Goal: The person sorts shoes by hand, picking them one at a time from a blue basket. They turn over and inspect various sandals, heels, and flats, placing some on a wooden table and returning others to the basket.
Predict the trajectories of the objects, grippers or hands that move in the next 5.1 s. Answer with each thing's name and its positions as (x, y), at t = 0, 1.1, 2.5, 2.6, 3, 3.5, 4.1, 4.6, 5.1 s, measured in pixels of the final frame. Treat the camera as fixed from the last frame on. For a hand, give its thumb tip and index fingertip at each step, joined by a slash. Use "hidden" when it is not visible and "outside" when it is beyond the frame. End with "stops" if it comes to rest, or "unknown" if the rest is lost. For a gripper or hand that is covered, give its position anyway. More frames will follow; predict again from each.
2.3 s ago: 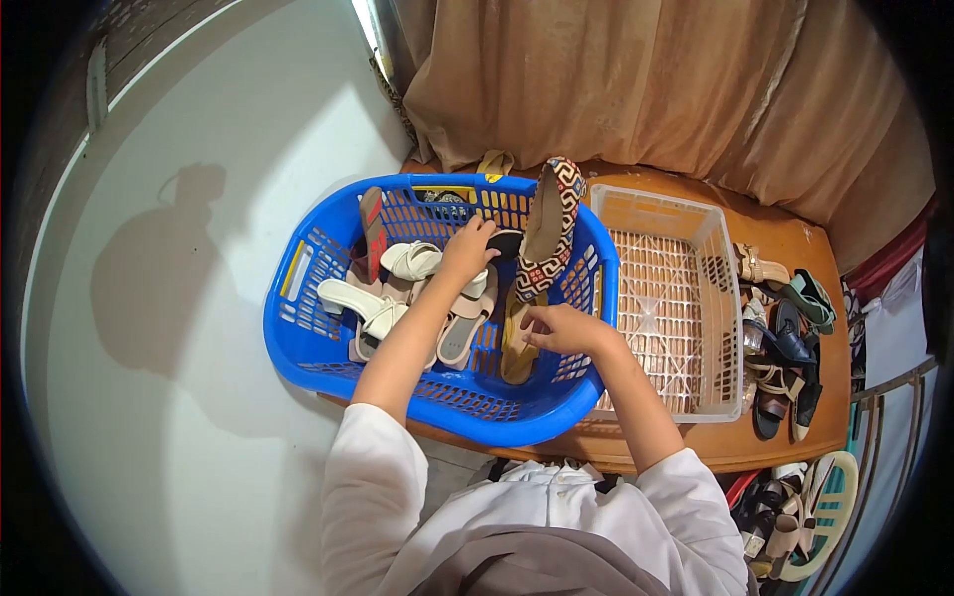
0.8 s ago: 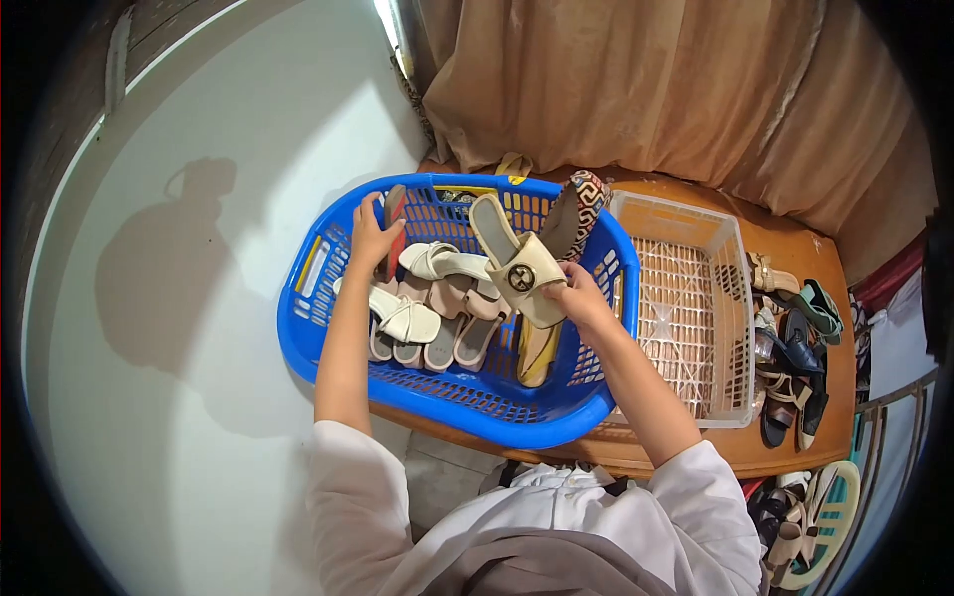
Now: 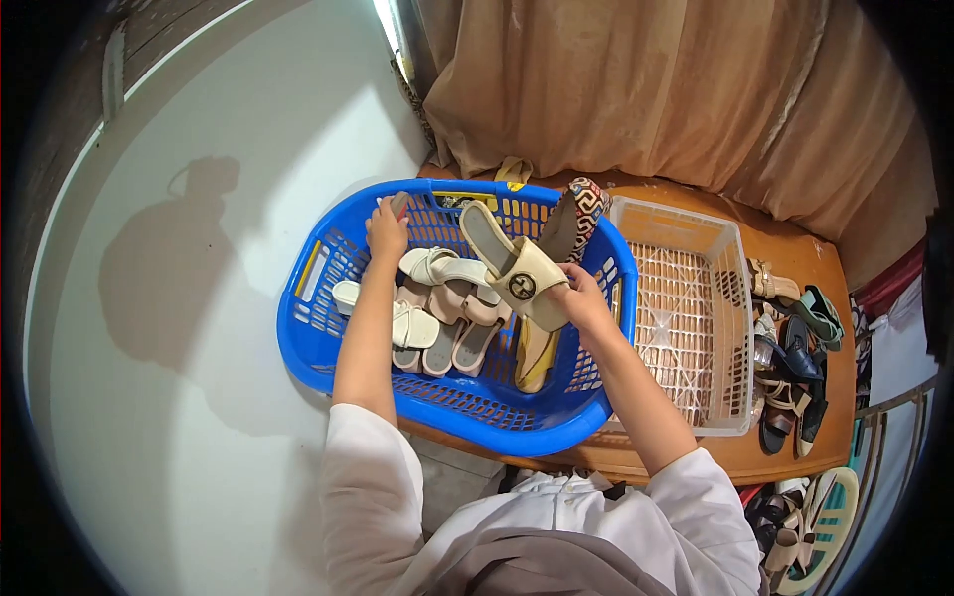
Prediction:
cream slide sandal with round gold emblem: (516, 270) (529, 256) (521, 273) (521, 273) (517, 277) (518, 274) (518, 280) (562, 274) (789, 350)
maroon sandal with black square buckle: (400, 212) (460, 314) (459, 267) (459, 266) (445, 257) (443, 260) (451, 280) (483, 304) (736, 381)
left hand: (403, 220)/(387, 199) (432, 265)/(422, 234) (453, 272)/(436, 237) (455, 274)/(437, 240) (455, 269)/(429, 237) (362, 233)/(382, 216) (393, 247)/(409, 241) (417, 295)/(427, 283) (715, 382)/(720, 375)
right hand: (545, 285)/(546, 272) (558, 283)/(560, 263) (571, 255)/(560, 261) (571, 253)/(559, 258) (562, 261)/(551, 262) (568, 256)/(557, 252) (567, 257)/(560, 257) (620, 366)/(680, 329) (776, 361)/(747, 349)

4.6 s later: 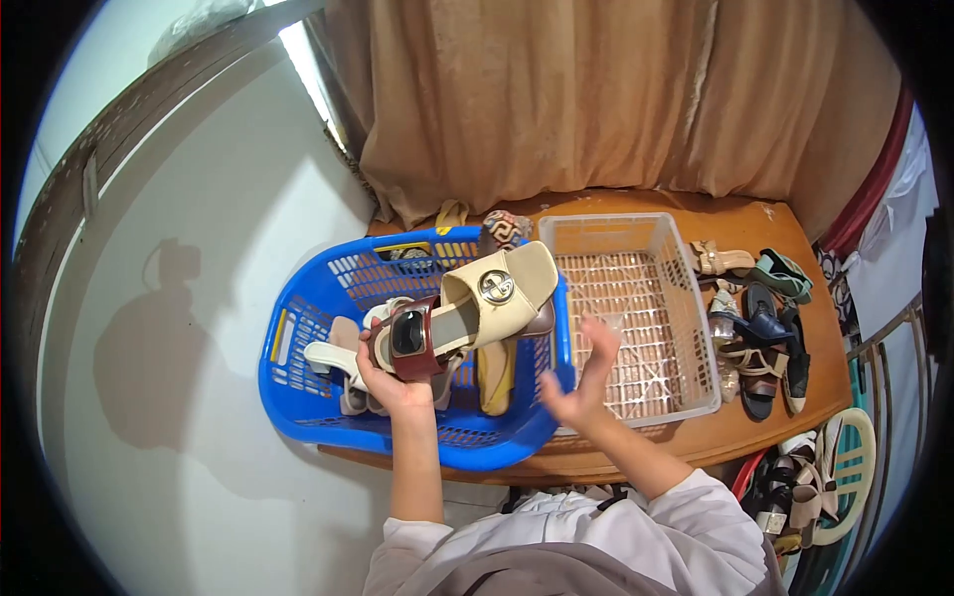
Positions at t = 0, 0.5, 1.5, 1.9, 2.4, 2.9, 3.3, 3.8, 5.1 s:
cream slide sandal with round gold emblem: (486, 301) (724, 319) (828, 346) (827, 328) (811, 330) stops
maroon sandal with black square buckle: (419, 340) (676, 361) (813, 390) (823, 364) (811, 366) (818, 363) stops
geometric patterned flat shoe: (504, 231) (504, 231) (504, 231) (504, 231) (504, 231) (504, 231) (504, 231) (495, 267) (498, 253)
left hand: (361, 342)/(367, 330) (634, 368)/(642, 359) (759, 413)/(756, 399) (749, 404)/(746, 397) (724, 409)/(721, 403) (713, 402)/(710, 393) (579, 426)/(578, 415) (376, 380)/(380, 373) (450, 323)/(447, 321)
right hand: (543, 372)/(588, 327) (713, 333)/(683, 329) (826, 366)/(826, 363) (830, 343)/(827, 344) (820, 347)/(822, 345) (800, 305)/(800, 300) (667, 347)/(665, 340) (467, 333)/(466, 315) (478, 298)/(471, 282)

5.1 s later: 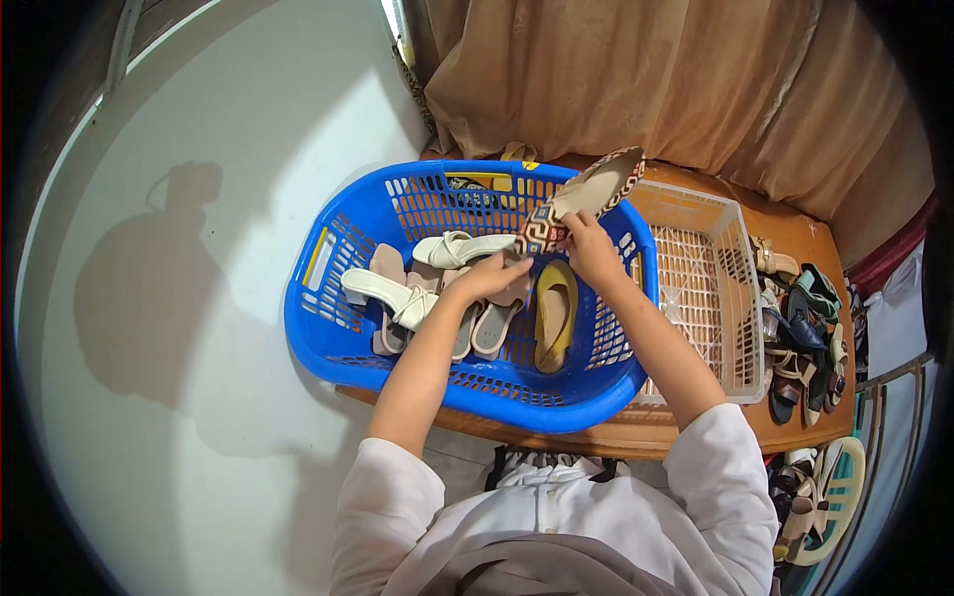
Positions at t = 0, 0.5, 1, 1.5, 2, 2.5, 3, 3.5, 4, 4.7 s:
geometric patterned flat shoe: (584, 201) (593, 185) (551, 204) (490, 233) (502, 231) (501, 237) (500, 238) (497, 233) (486, 225) (492, 268)
mustard yellow flat shoe: (555, 316) (555, 316) (555, 316) (555, 316) (553, 317) (551, 317) (558, 288) (549, 272) (587, 204) (560, 202)
left hand: (530, 266)/(519, 263) (518, 224)/(523, 219) (518, 227)/(523, 218) (482, 246)/(489, 247) (482, 263)/(493, 238) (479, 260)/(490, 238) (479, 256)/(487, 241) (477, 257)/(487, 238) (466, 246)/(474, 227) (483, 259)/(494, 237)
right hand: (568, 243)/(565, 224) (579, 219)/(582, 202) (557, 262)/(541, 255) (560, 289)/(568, 255) (545, 304)/(557, 267) (562, 316)/(556, 302) (560, 264)/(558, 263) (555, 247)/(554, 220) (609, 188)/(618, 170) (590, 186)/(595, 171)

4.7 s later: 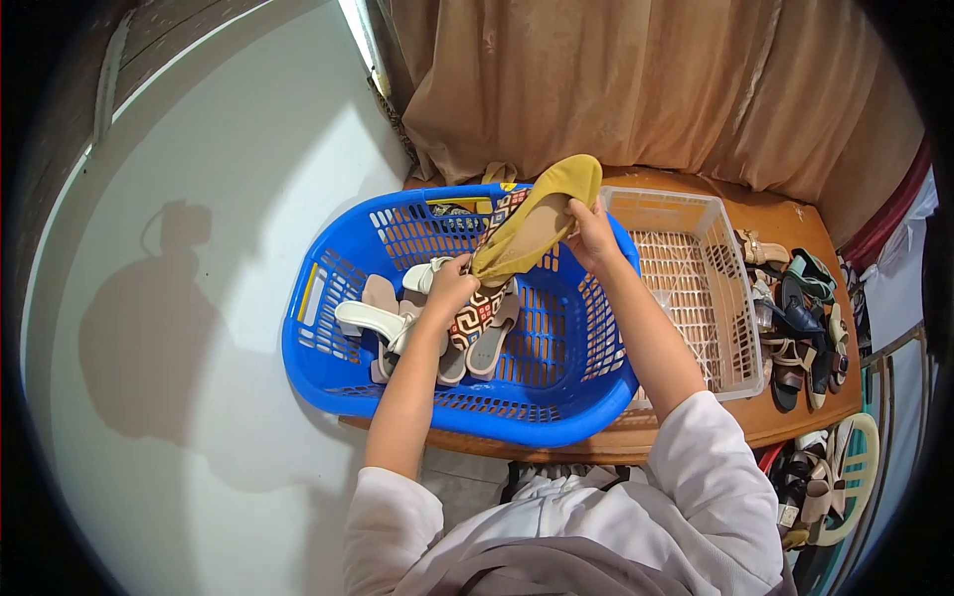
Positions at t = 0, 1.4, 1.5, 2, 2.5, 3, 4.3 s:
geometric patterned flat shoe: (480, 291) (481, 253) (480, 253) (477, 248) (484, 256) (524, 258) (845, 353)
mustard yellow flat shoe: (538, 221) (552, 192) (551, 190) (560, 203) (551, 195) (581, 164) (853, 312)
left hand: (469, 283)/(478, 261) (463, 250)/(464, 224) (465, 252)/(467, 222) (463, 260)/(467, 218) (465, 255)/(471, 225) (486, 260)/(513, 239) (757, 346)/(738, 338)
right hand: (566, 202)/(570, 186) (574, 190)/(568, 187) (571, 186)/(570, 183) (626, 173)/(584, 165) (597, 177)/(570, 173) (550, 218)/(558, 203) (852, 353)/(867, 335)

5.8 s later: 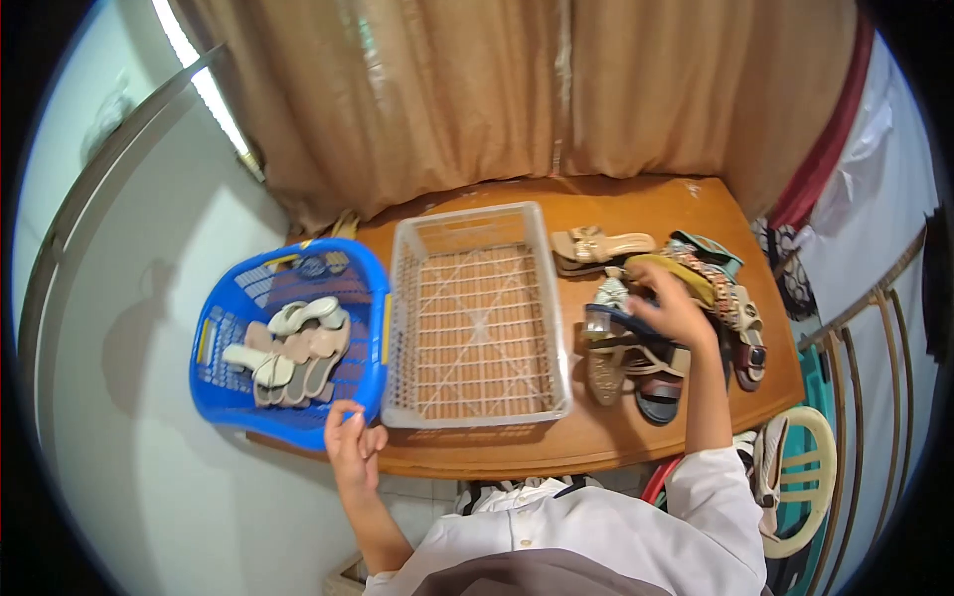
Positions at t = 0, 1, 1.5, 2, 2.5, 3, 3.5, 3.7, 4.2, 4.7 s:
white block-heel sandal: (259, 364) (274, 364) (286, 365) (287, 366) (292, 376) (287, 372) (254, 341) (245, 353) (347, 355) (435, 364)
white block-heel sandal: (304, 316) (327, 311) (344, 311) (357, 317) (389, 329) (398, 353) (362, 336) (394, 284) (569, 271) (522, 354)
left hand: (356, 414)/(357, 411) (245, 366)/(245, 353) (253, 372)/(260, 352) (255, 366)/(259, 351) (259, 372)/(258, 359) (262, 390)/(253, 359) (237, 352)/(245, 345) (215, 351)/(239, 340) (292, 374)/(342, 352) (414, 395)/(445, 376)
right hand: (632, 303)/(634, 271) (284, 333)/(277, 318) (321, 328)/(312, 301) (315, 340)/(330, 316) (324, 339)/(339, 332) (344, 364)/(363, 361) (325, 360)/(331, 329) (325, 338)/(333, 315) (457, 314)/(475, 268) (487, 363)/(449, 360)

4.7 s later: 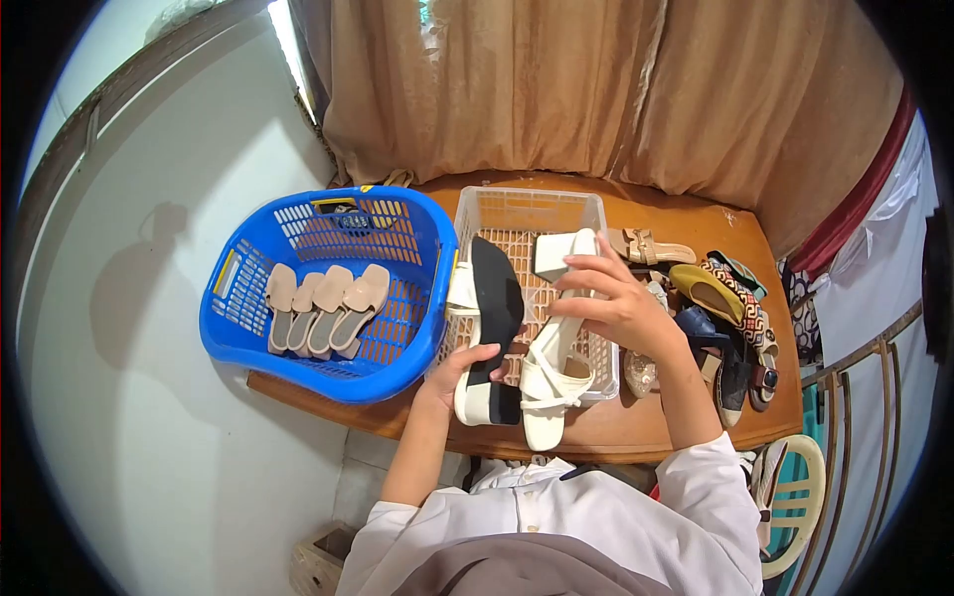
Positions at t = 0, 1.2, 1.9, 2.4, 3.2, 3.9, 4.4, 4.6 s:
white block-heel sandal: (486, 331) (472, 330) (536, 314) (562, 331) (606, 342) (600, 324) (660, 263) (662, 280)
white block-heel sandal: (559, 340) (505, 313) (582, 292) (598, 291) (618, 290) (618, 275) (671, 225) (672, 246)
left hand: (493, 349)/(519, 337) (507, 343)/(527, 328) (550, 340)/(560, 311) (574, 351)/(560, 325) (594, 326)/(603, 317) (592, 309)/(601, 302) (549, 306)/(540, 295) (497, 314)/(491, 306)
right hand: (583, 322)/(558, 310) (531, 397)/(548, 323) (567, 376)/(598, 295) (588, 368)/(607, 301) (613, 340)/(639, 302) (606, 326)/(634, 289) (677, 259)/(692, 226) (687, 275)/(686, 247)

